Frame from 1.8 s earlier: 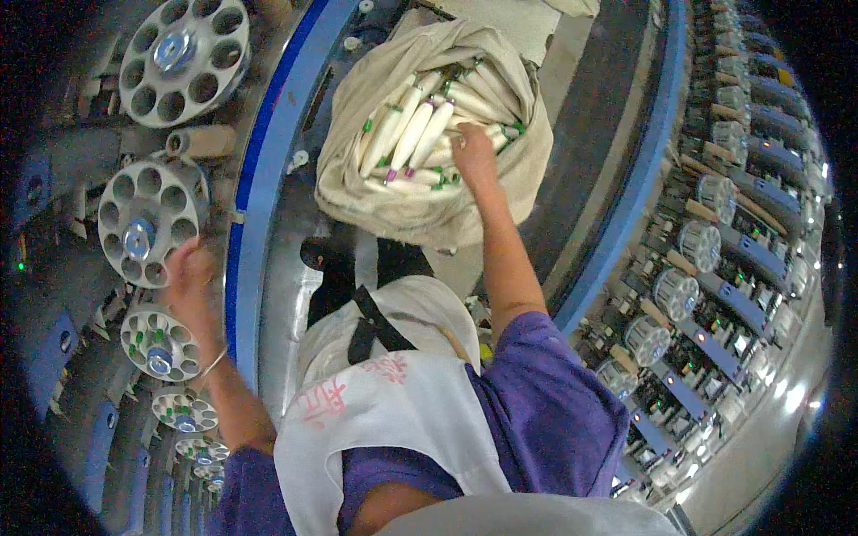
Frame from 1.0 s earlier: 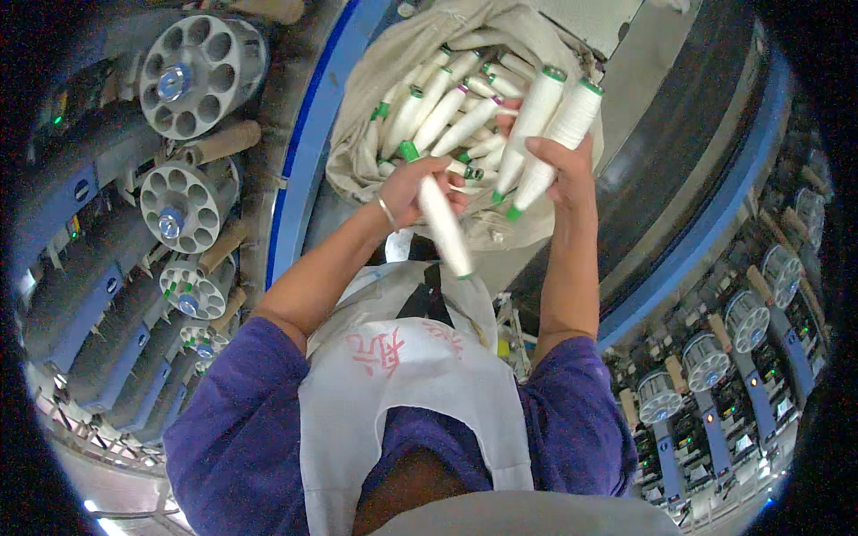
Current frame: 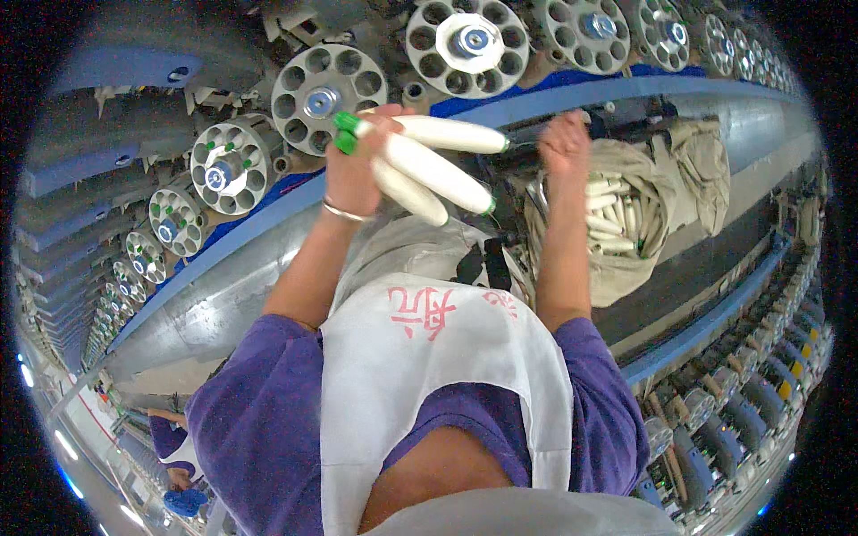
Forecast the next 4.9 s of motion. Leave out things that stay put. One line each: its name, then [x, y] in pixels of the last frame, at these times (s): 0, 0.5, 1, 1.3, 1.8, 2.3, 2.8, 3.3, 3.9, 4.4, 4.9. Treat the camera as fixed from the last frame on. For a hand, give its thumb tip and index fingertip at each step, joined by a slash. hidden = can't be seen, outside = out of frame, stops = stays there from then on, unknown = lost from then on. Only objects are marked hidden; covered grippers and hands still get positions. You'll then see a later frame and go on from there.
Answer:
bunch of white yarn bobbins with green tips: [422, 161] [350, 118] [401, 120] [422, 129] [420, 124] [373, 128] [325, 144] [336, 81] stops
left hand: [388, 132]/[397, 129] [276, 75]/[302, 86] [335, 90]/[359, 94] [373, 101]/[385, 102] [354, 109]/[372, 97] [302, 116]/[330, 104] [263, 121]/[286, 115] [325, 64]/[306, 62] [289, 130]/[286, 133] [490, 81]/[491, 72] [634, 228]/[633, 222]
right hand: [577, 110]/[580, 129] [485, 96]/[476, 107] [547, 77]/[532, 85] [488, 139]/[484, 128] [598, 111]/[600, 110] [573, 117]/[568, 121] [455, 138]/[452, 154] [347, 58]/[343, 72] [464, 62]/[458, 64] [616, 203]/[611, 204] [647, 211]/[649, 217]

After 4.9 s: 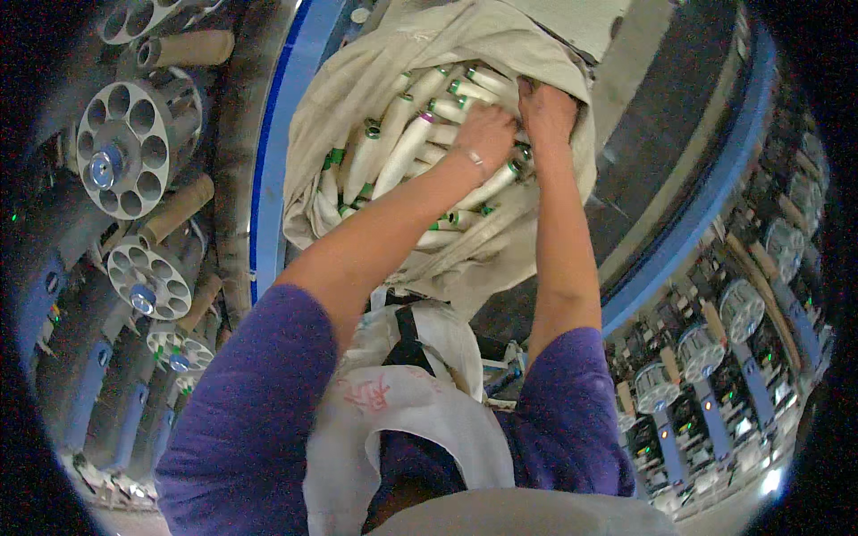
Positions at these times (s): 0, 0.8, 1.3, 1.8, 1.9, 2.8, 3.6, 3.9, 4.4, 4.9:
bunch of white yarn bobbins with green tips: hidden [402, 145] [242, 276] [121, 348] [115, 340] [141, 286] [138, 234] [129, 238] [116, 238] [117, 229]
left hand: [511, 143]/[508, 130] [392, 201]/[397, 153] [220, 339]/[198, 329] [102, 351]/[110, 331] [96, 343]/[106, 326] [105, 299]/[118, 277] [108, 282]/[117, 252] [106, 290]/[113, 261] [93, 268]/[104, 242] [90, 257]/[99, 236]
right hand: [522, 88]/[538, 88] [475, 132]/[463, 65] [256, 140]/[242, 158] [158, 106]/[161, 81] [127, 226]/[118, 193] [159, 234]/[149, 212] [160, 252]/[168, 239] [175, 167]/[185, 179] outside/[318, 3] [161, 235]/[166, 228]

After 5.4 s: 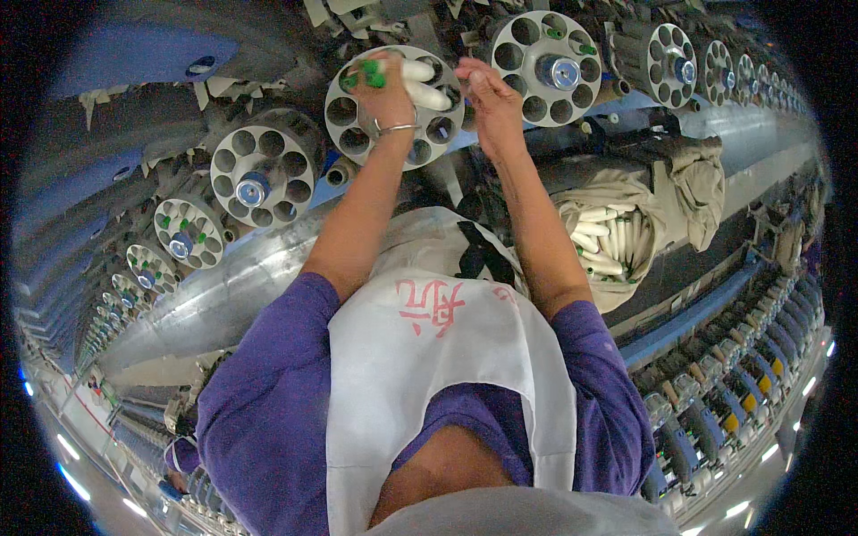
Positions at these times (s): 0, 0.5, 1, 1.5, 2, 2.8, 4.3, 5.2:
bunch of white yarn bobbins with green tips: [399, 78] [427, 75] stops
bunch of white yarn bobbins with green tips: hidden hidden hidden hidden hidden [625, 245] [291, 254] [311, 227]
left hand: [402, 57]/[386, 54] [387, 141]/[388, 144] [474, 118]/[476, 98] [610, 251]/[613, 248] [607, 251]/[613, 242] [615, 260]/[619, 258] [230, 255]/[245, 204] [253, 233]/[265, 184]
right hand: [481, 72]/[464, 75] [539, 175]/[522, 160] [581, 247]/[582, 240] [617, 235]/[621, 232] [626, 227]/[629, 229] [636, 240]/[620, 232] [526, 150]/[523, 147] [384, 231]/[373, 226]

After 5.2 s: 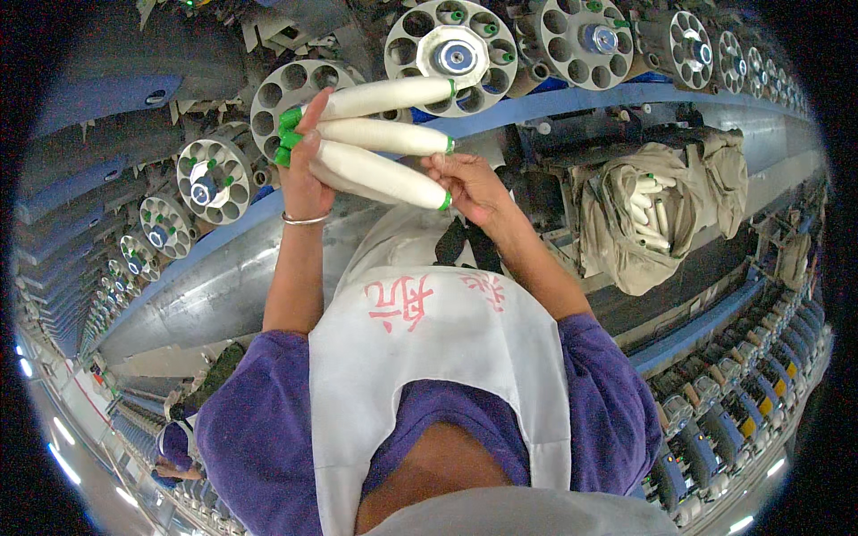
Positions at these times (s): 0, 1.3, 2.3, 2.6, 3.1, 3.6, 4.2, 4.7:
bunch of white yarn bobbins with green tips: [371, 141] [330, 128] [304, 153] [311, 152] [300, 111] [198, 166] [270, 126] hidden
left hand: [310, 133]/[329, 96] [346, 133]/[343, 110] [231, 138]/[257, 131] [235, 135]/[259, 130] [276, 97]/[270, 94] [135, 167]/[142, 158] [194, 117]/[214, 108] [287, 134]/[301, 126]
right hand: [442, 163]/[429, 162] [397, 69]/[380, 77] [405, 98]/[402, 108] [374, 133]/[359, 100] [403, 47]/[394, 94] [394, 81]/[408, 90] [405, 66]/[398, 66] [318, 83]/[306, 91]

